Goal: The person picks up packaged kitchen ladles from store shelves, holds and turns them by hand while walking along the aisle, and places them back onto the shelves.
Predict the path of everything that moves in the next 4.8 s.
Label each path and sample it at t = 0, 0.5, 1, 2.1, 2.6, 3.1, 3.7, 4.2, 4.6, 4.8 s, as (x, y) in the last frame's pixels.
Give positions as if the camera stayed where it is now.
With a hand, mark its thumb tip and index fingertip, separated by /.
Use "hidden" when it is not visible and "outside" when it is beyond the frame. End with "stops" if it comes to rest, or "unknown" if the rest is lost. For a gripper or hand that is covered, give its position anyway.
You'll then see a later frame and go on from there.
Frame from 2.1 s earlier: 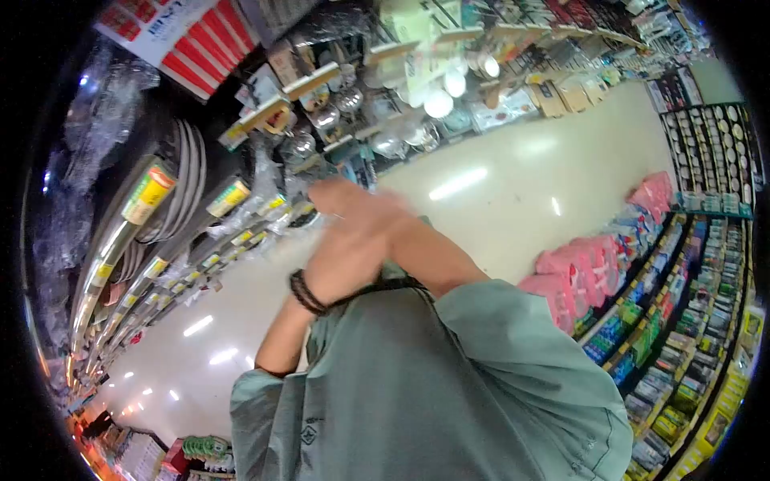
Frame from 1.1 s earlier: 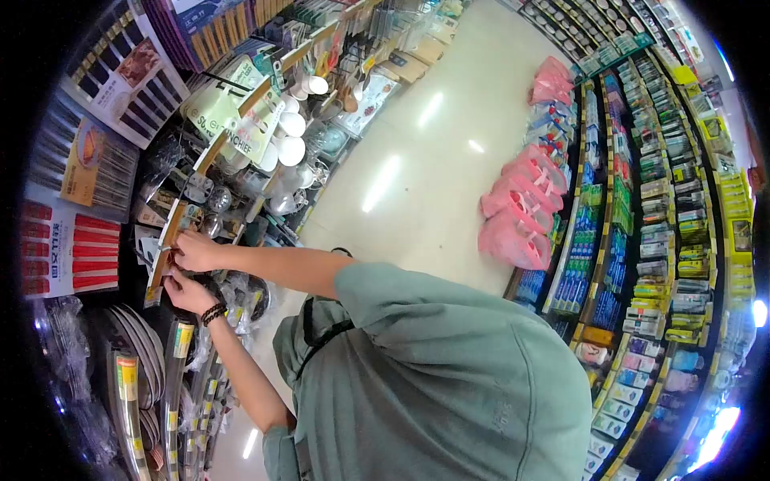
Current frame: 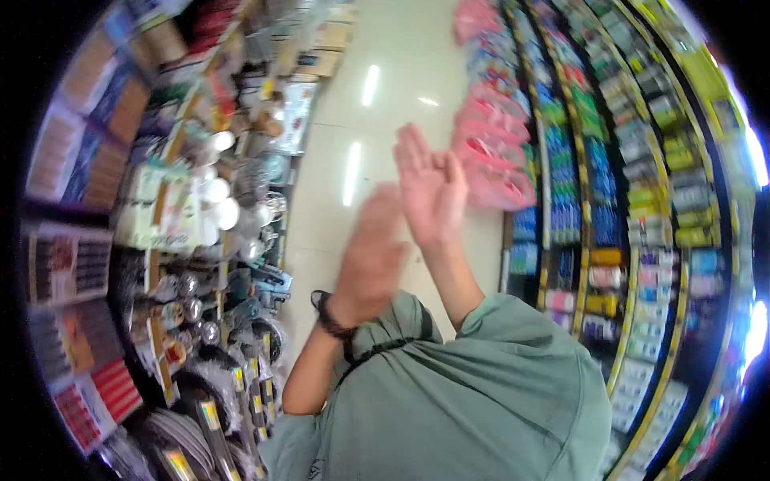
red-handled steel ladle set on a card: hidden hidden hidden hidden hidden (164, 364) (187, 366) (235, 365) (287, 371) (328, 378)
left hand: (401, 245)/(400, 196) (533, 295)/(544, 233) (562, 360)/(574, 338) outside (280, 445)/(260, 443) (174, 368)/(170, 367) (193, 376)/(191, 373) (233, 380)/(230, 376) (286, 391)/(279, 385) (317, 389)/(307, 384)
right hand: (451, 152)/(437, 162) (486, 176)/(477, 183) (508, 254)/(500, 255) (411, 304)/(418, 303) (254, 363)/(257, 357) (164, 363)/(151, 355) (183, 361)/(181, 345) (237, 362)/(233, 343) (294, 367)/(294, 345) (331, 369)/(327, 349)

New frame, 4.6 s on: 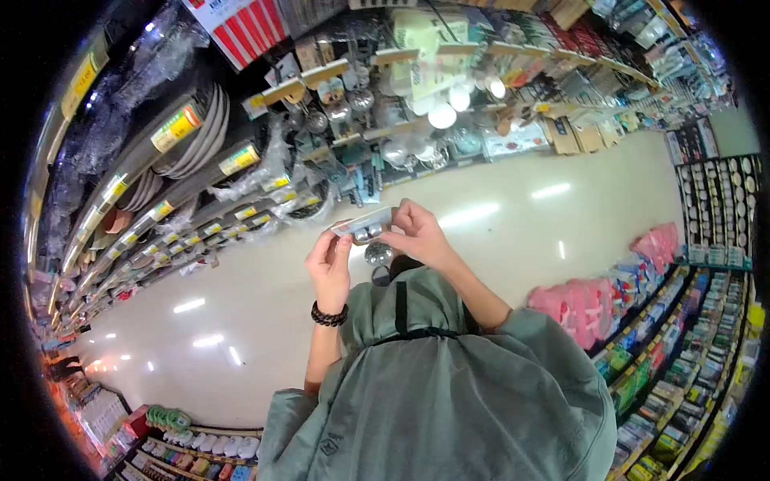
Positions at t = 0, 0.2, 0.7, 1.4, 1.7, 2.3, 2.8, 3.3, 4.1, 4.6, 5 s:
red-handled steel ladle set on a card: (373, 232) (434, 291) (651, 281) (704, 278) (712, 250) (721, 232) (732, 215) (727, 218) (729, 203) (733, 198) (729, 181)
left hand: (347, 238)/(347, 228) (386, 272)/(385, 259) (592, 301)/(594, 296) (670, 263)/(666, 258) (685, 243)/(682, 242) (698, 218)/(696, 218) (721, 207)/(721, 203) (662, 186)/(660, 185) (719, 200)/(718, 198) (721, 193)/(721, 191) (715, 182)/(714, 181)
right hand: (383, 237)/(408, 229) (426, 278)/(450, 264) (603, 317)/(598, 315) (668, 280)/(669, 291) (682, 257)/(682, 268) (698, 231)/(700, 239) (714, 217)/(716, 224) (717, 226)/(718, 232) (719, 203)/(720, 207) (725, 197)/(725, 201) (724, 186)/(724, 189)

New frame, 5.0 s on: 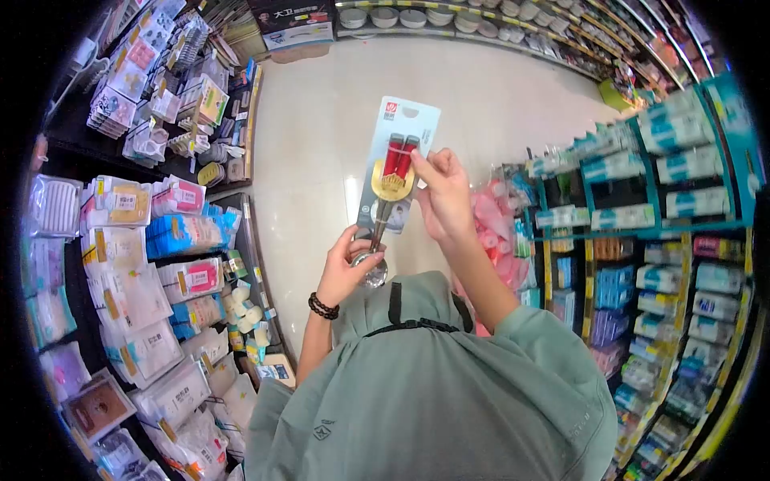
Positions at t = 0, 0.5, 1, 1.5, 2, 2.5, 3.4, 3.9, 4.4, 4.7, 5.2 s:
red-handled steel ladle set on a card: (391, 186) (319, 19) outside outside hidden hidden hidden outside hidden hidden hidden
left hand: (379, 258)/(371, 228) (323, 115)/(325, 104) outside outside outside outside outside outside (295, 6)/(299, 8) (305, 49)/(308, 55) (390, 169)/(394, 180)
right hand: (417, 156)/(443, 170) (355, 46)/(368, 52) outside outside outside outside outside outside outside/(298, 0) (292, 47)/(304, 45) (347, 156)/(359, 157)

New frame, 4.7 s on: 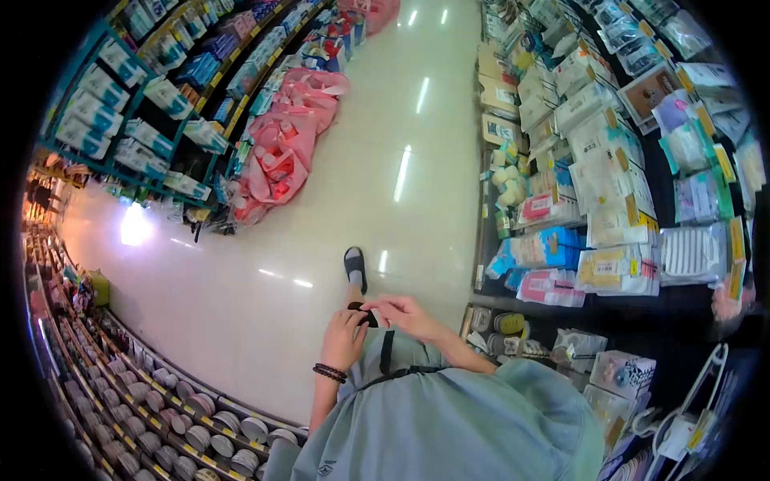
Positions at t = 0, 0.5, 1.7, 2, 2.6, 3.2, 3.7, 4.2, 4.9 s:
left hand: (366, 326)/(363, 315) (329, 133)/(330, 127) outside outside outside outside outside outside outside
right hand: (378, 307)/(363, 310) (359, 122)/(350, 125) outside outside outside outside outside outside outside

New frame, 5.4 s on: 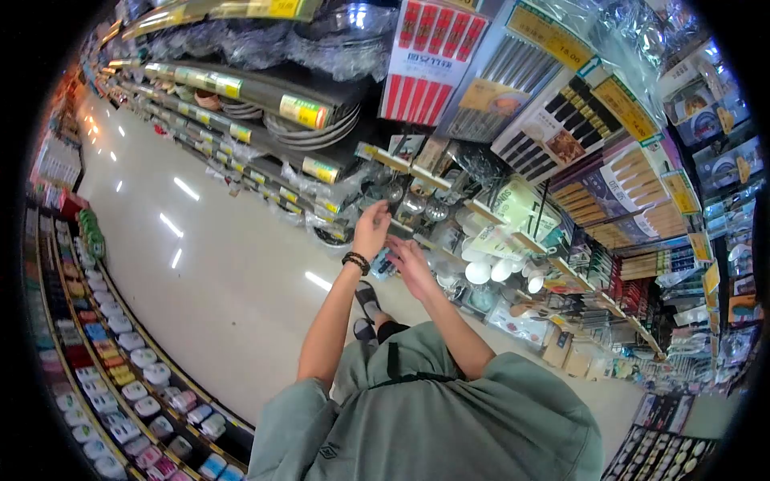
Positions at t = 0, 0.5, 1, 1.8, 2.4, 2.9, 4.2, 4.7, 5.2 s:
red-handled steel ladle set on a card: (403, 156) (403, 156) (400, 165) (384, 206) (388, 290) (449, 414) outside outside (608, 480)
left hand: (389, 217)/(386, 203) (397, 165)/(394, 166) (386, 170)/(386, 171) (379, 198)/(374, 204) (371, 289)/(376, 278) (386, 402)/(393, 400) (539, 480)/outside (574, 479)/(566, 480) (594, 472)/(591, 473)
right hand: (401, 243)/(395, 241) (405, 186)/(405, 181) (401, 183)/(407, 179) (385, 212)/(397, 214) (390, 292)/(401, 297) (443, 412)/(453, 403) outside outside (611, 479)/(612, 474)

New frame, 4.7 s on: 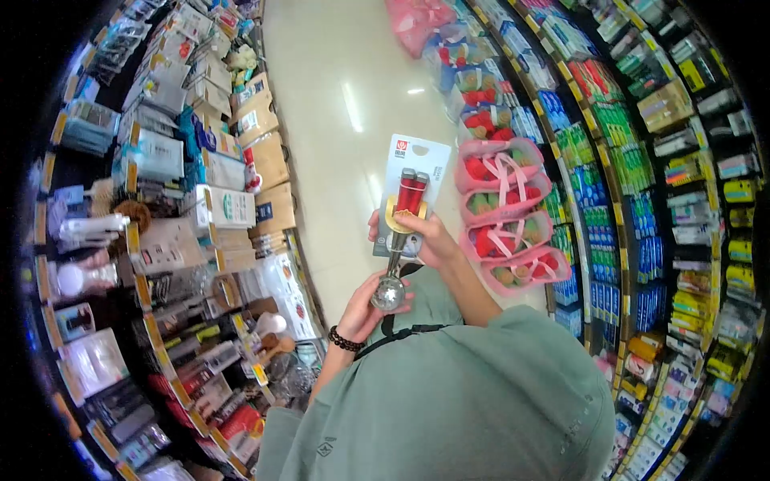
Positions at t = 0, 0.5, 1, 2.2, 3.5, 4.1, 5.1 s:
red-handled steel ladle set on a card: (405, 213) (348, 77) outside outside outside outside outside
left hand: (380, 279)/(394, 270) (346, 141)/(354, 138) (299, 27)/(307, 26) outside outside outside outside
right hand: (399, 216)/(379, 209) (337, 61)/(327, 68) outside outside outside outside outside

